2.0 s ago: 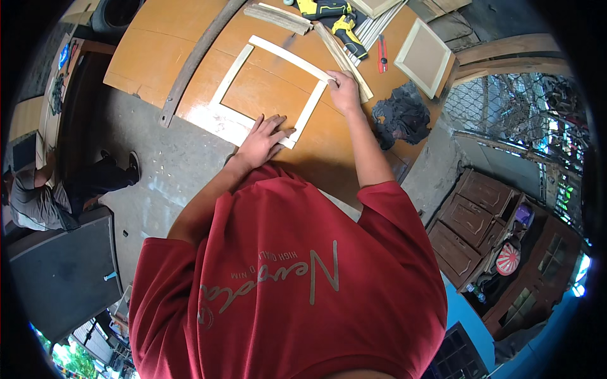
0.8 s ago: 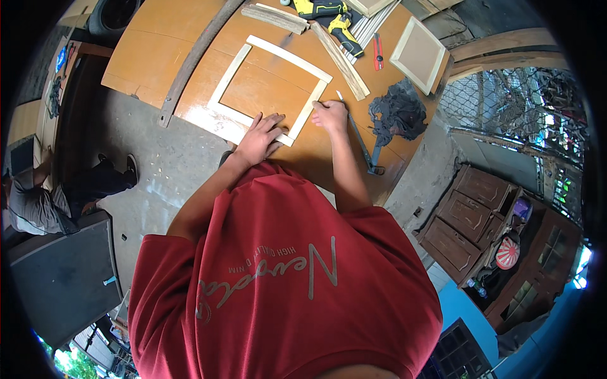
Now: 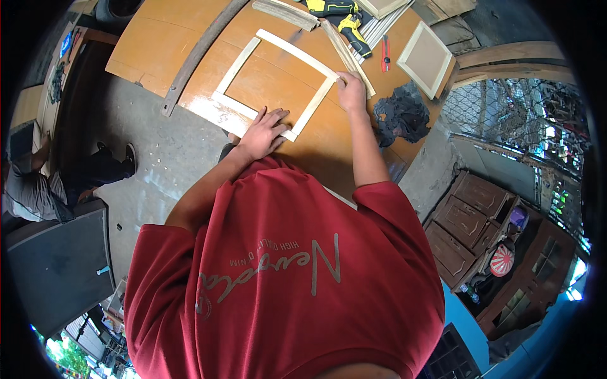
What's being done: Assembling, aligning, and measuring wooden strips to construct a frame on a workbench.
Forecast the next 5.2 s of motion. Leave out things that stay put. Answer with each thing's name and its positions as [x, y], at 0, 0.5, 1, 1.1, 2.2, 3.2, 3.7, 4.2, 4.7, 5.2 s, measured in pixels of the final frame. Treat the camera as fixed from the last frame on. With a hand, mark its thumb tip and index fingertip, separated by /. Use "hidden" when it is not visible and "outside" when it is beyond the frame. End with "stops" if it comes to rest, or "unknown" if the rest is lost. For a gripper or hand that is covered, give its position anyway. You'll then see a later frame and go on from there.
right hand: [338, 79]/[338, 73] [337, 79]/[338, 73] [336, 79]/[338, 73] [337, 79]/[338, 72] [340, 79]/[338, 70] [339, 78]/[337, 69] [351, 94]/[352, 87] [322, 149]/[325, 148] [318, 127]/[324, 127] [312, 103]/[322, 96]

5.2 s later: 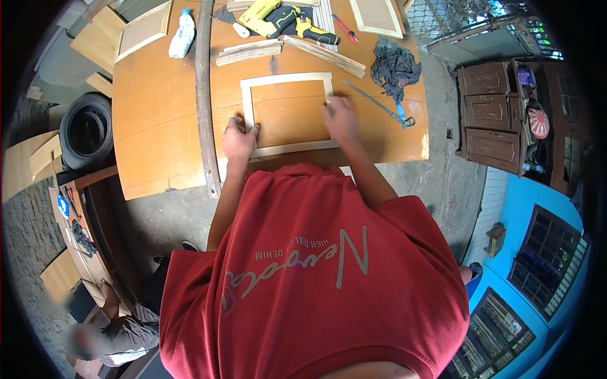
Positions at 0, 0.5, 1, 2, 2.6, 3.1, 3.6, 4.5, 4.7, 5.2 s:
short pale wooden strip: [249, 115] [236, 120] stops
left hand: [256, 127]/[240, 122] [243, 129]/[230, 126] [242, 127]/[230, 124] [242, 98]/[233, 81] [237, 98]/[236, 87] [237, 96]/[237, 87] [234, 109]/[223, 97] [235, 142]/[230, 138] [236, 143]/[232, 138] [246, 153]/[243, 140]
right hand: [324, 108]/[328, 97] [296, 80]/[288, 75] [290, 86]/[285, 78] [329, 83]/[335, 69] [327, 84]/[326, 74] [328, 87]/[329, 79] [312, 131]/[311, 115] [301, 144]/[297, 136] [300, 144]/[297, 135] [345, 136]/[339, 126]

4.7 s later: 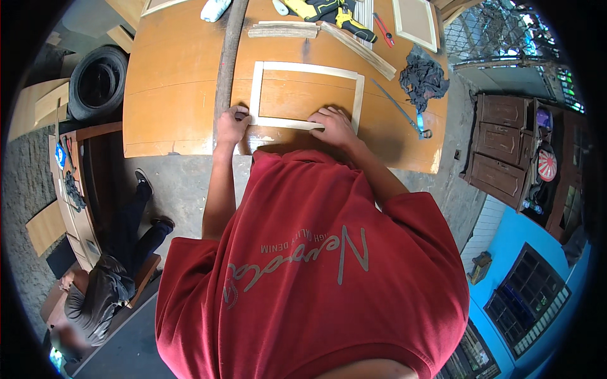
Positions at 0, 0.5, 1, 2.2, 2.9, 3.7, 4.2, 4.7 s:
left hand: [249, 118]/[246, 112] [258, 130]/[258, 116] [255, 128]/[255, 117] [253, 128]/[253, 114] [258, 124]/[249, 103] [257, 77]/[258, 60] stops
right hand: [315, 131]/[314, 121] [360, 133]/[356, 122] [353, 138]/[351, 125] [349, 137]/[349, 124] [351, 131]/[357, 119] [353, 84]/[356, 72] stops

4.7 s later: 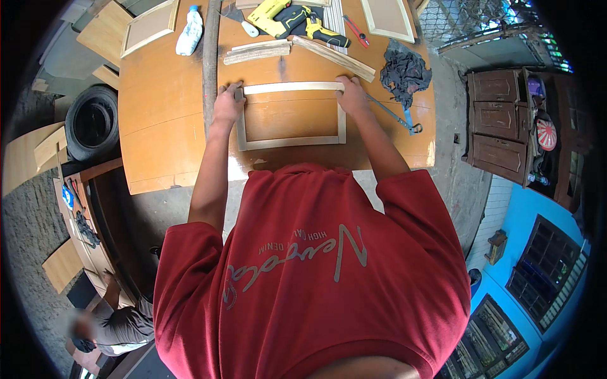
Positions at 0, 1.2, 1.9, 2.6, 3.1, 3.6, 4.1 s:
left hand: [243, 98]/[240, 82] [239, 116]/[234, 114] [238, 116]/[234, 113] [236, 118]/[232, 115] [240, 101]/[235, 86] [240, 98]/[241, 84] [240, 99]/[242, 85]
right hand: [336, 91]/[338, 79] [344, 111]/[347, 107] [343, 111]/[346, 106] [344, 110]/[347, 105] [338, 96]/[340, 79] [337, 90]/[333, 78] [337, 91]/[333, 80]

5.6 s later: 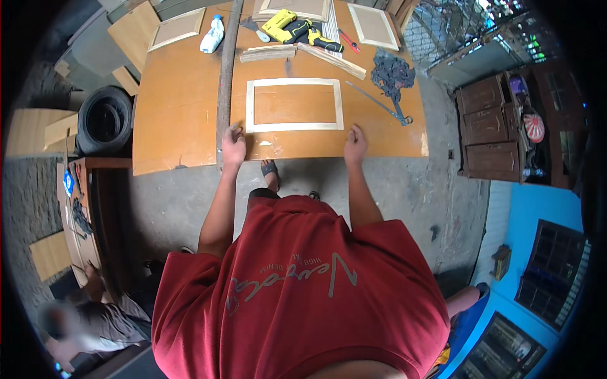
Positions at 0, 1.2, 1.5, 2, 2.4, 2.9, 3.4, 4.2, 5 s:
left hand: [241, 136]/[238, 124] [263, 196]/[257, 195] [255, 221]/[248, 222] [255, 216]/[254, 217] [244, 179]/[241, 178] [251, 143]/[247, 136] [250, 145]/[245, 135] [251, 144]/[248, 137] [240, 131]/[235, 125]
right hand: [353, 132]/[353, 128] [336, 192]/[337, 190] [341, 206]/[341, 204] [350, 197]/[351, 197] [343, 149]/[346, 150] [338, 140]/[343, 132] [334, 141]/[339, 133] [335, 140]/[339, 133] [344, 125]/[346, 121]

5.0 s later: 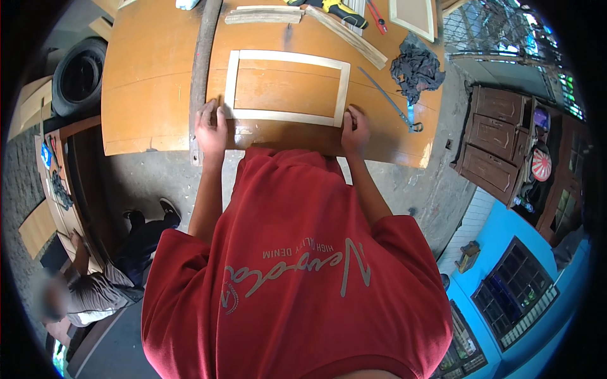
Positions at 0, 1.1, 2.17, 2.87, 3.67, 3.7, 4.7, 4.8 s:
dark grey rag: [416, 68] [416, 68] [416, 68] [433, 53] [405, 42] stops
left hand: [221, 108]/[216, 100] [224, 93]/[221, 93] [215, 126]/[211, 124] [265, 196]/[263, 195] unknown
right hand: [346, 114]/[349, 109] [347, 100]/[348, 97] [358, 95]/[360, 89] [457, 55]/[452, 51] [428, 34]/[431, 26] [429, 40]/[432, 32] [404, 96]/[405, 94] [397, 91]/[402, 89]

